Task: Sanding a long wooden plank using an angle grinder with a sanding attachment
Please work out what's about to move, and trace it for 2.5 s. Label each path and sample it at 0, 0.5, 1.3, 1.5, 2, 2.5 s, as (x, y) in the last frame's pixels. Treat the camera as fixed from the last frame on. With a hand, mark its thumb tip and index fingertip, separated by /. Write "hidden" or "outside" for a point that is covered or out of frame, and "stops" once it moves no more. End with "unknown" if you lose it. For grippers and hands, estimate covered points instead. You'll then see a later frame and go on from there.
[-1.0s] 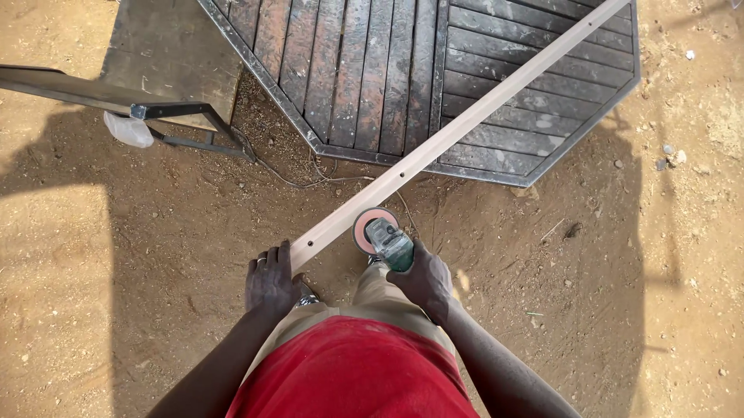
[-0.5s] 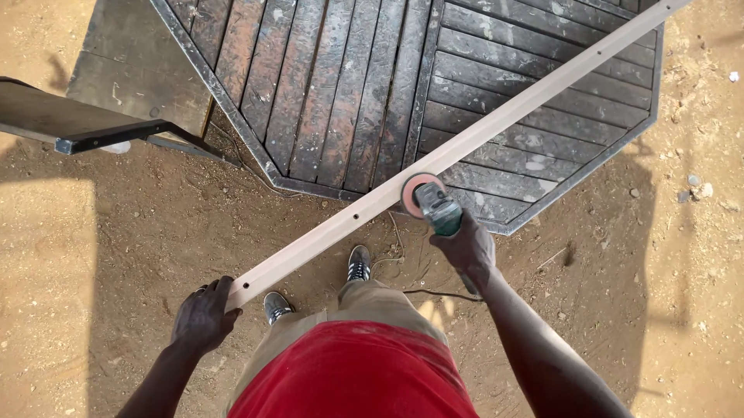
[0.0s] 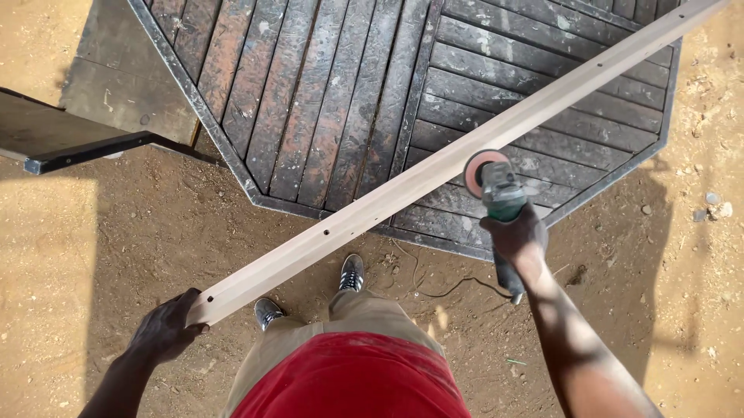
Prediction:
green angle grinder with sanding disc: (501, 197) (370, 250) (536, 162) (487, 181) (403, 228) (414, 210)
left hand: (205, 329)/(200, 305) (201, 318)/(192, 281) (203, 321)/(192, 282) (201, 320)/(194, 286) (199, 319)/(193, 284) (199, 319)/(192, 280)
right hand: (482, 225)/(503, 210) (381, 278)/(392, 252) (516, 185)/(533, 176) (470, 207)/(479, 197) (405, 258)/(410, 225) (406, 240)/(416, 221)

